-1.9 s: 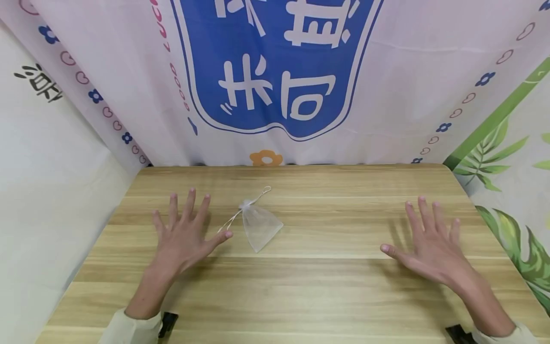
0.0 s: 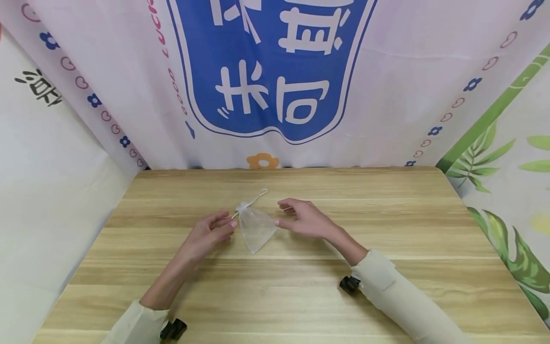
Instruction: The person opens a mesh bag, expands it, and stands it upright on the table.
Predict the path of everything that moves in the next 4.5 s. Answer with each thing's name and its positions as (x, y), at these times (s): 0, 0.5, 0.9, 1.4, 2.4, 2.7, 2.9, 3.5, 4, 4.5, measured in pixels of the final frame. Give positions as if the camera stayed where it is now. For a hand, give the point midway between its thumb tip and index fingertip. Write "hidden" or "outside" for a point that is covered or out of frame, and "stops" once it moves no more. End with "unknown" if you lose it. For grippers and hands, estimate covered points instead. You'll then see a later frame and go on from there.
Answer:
white mesh drawstring bag: (255, 226) (257, 227) (261, 229) (271, 226) (303, 240) (305, 242) (305, 242) (305, 236) (298, 235) (304, 240)
left hand: (226, 217) (233, 218) (240, 218) (252, 212) (287, 218) (289, 221) (286, 220) (281, 214) (286, 213) (287, 214)
right hand: (270, 211) (256, 212) (257, 217) (269, 212) (297, 222) (300, 224) (300, 223) (307, 217) (302, 220) (300, 217)

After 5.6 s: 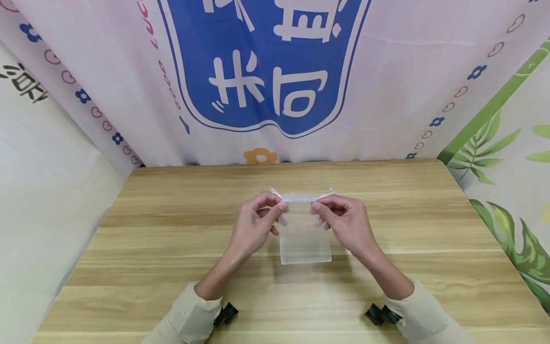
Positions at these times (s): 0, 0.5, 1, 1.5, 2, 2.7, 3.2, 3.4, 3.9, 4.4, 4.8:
white mesh drawstring bag: (303, 230) (304, 231) (302, 230) (305, 225) (303, 227) (298, 229) (291, 228) (295, 234) (304, 241) (303, 242) (300, 247)
left hand: (279, 207) (281, 208) (278, 207) (274, 202) (268, 197) (277, 205) (275, 203) (280, 207) (287, 214) (290, 219) (289, 222)
right hand: (305, 207) (304, 207) (305, 206) (308, 202) (304, 206) (299, 212) (319, 196) (311, 202) (301, 218) (302, 221) (301, 226)

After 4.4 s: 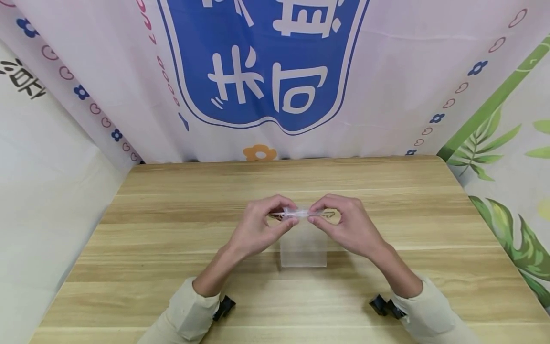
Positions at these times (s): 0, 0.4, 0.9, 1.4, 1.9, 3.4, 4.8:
left hand: (290, 216) (288, 219) (288, 223) (281, 221) (279, 219) (278, 221) (283, 211)

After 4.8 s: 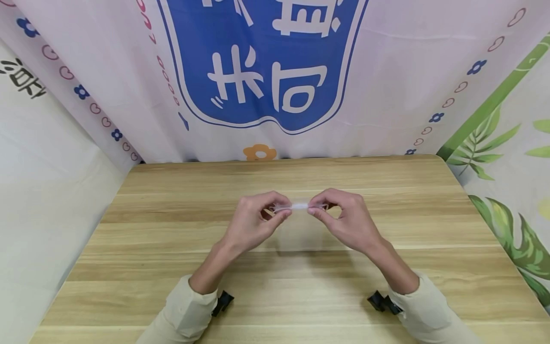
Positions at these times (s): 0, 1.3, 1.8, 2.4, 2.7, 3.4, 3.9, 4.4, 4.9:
white mesh drawstring bag: (300, 228) (302, 231) (299, 232) (297, 225) (296, 218) (297, 211) (300, 218) (302, 216) (305, 199)
left hand: (283, 210) (282, 212) (277, 210) (277, 198) (276, 197) (276, 202) (284, 210) (283, 207) (272, 195)
right hand: (302, 210) (304, 210) (305, 210) (308, 203) (313, 196) (314, 190) (305, 200) (311, 195) (326, 182)

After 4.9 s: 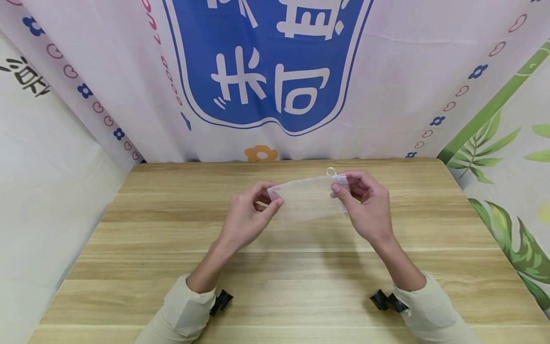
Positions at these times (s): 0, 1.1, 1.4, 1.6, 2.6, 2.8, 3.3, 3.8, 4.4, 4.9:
white mesh drawstring bag: (307, 200) (301, 229) (301, 226) (303, 218) (300, 222) (300, 224) (303, 222) (302, 219) (297, 223) (295, 220)
left hand: (274, 196) (288, 208) (283, 204) (277, 199) (277, 204) (278, 203) (280, 203) (282, 201) (281, 206) (282, 202)
right hand: (328, 184) (299, 209) (305, 204) (313, 197) (311, 202) (308, 202) (310, 195) (308, 193) (298, 200) (298, 196)

